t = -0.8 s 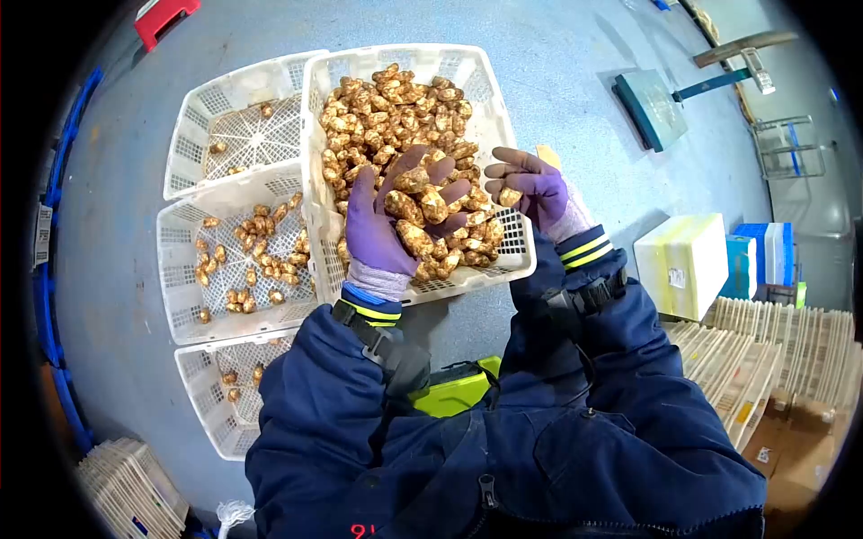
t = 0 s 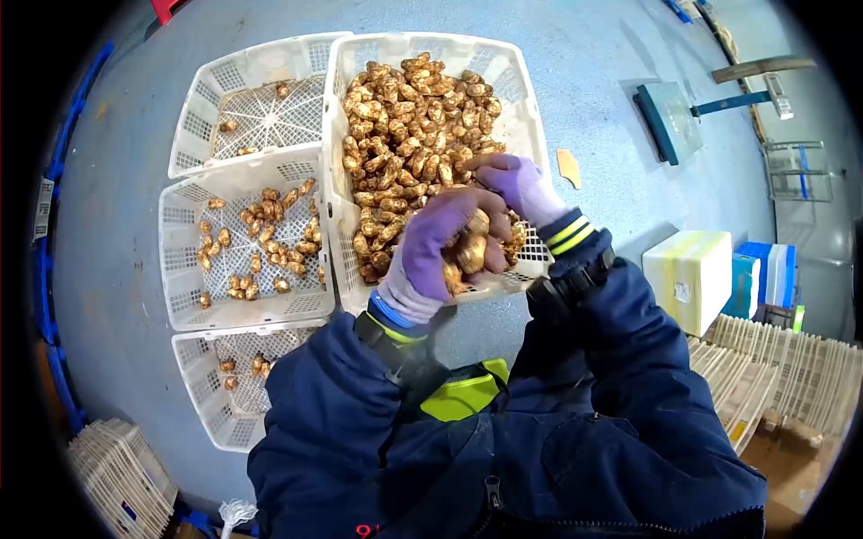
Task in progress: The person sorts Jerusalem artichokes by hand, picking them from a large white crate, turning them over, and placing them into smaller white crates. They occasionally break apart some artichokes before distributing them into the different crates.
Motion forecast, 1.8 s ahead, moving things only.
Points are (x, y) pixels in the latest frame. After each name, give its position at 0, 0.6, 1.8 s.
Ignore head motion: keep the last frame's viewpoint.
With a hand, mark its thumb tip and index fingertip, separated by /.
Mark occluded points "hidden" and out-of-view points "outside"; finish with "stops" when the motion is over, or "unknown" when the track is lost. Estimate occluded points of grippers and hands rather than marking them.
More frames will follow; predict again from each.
handful of Jerusalem artichokes: (467, 248) (505, 325) (515, 329)
left hand: (464, 197)/(497, 214) (525, 335)/(527, 342) (536, 345)/(534, 354)
right hand: (484, 176)/(469, 168) (407, 178)/(383, 163) (434, 159)/(423, 145)

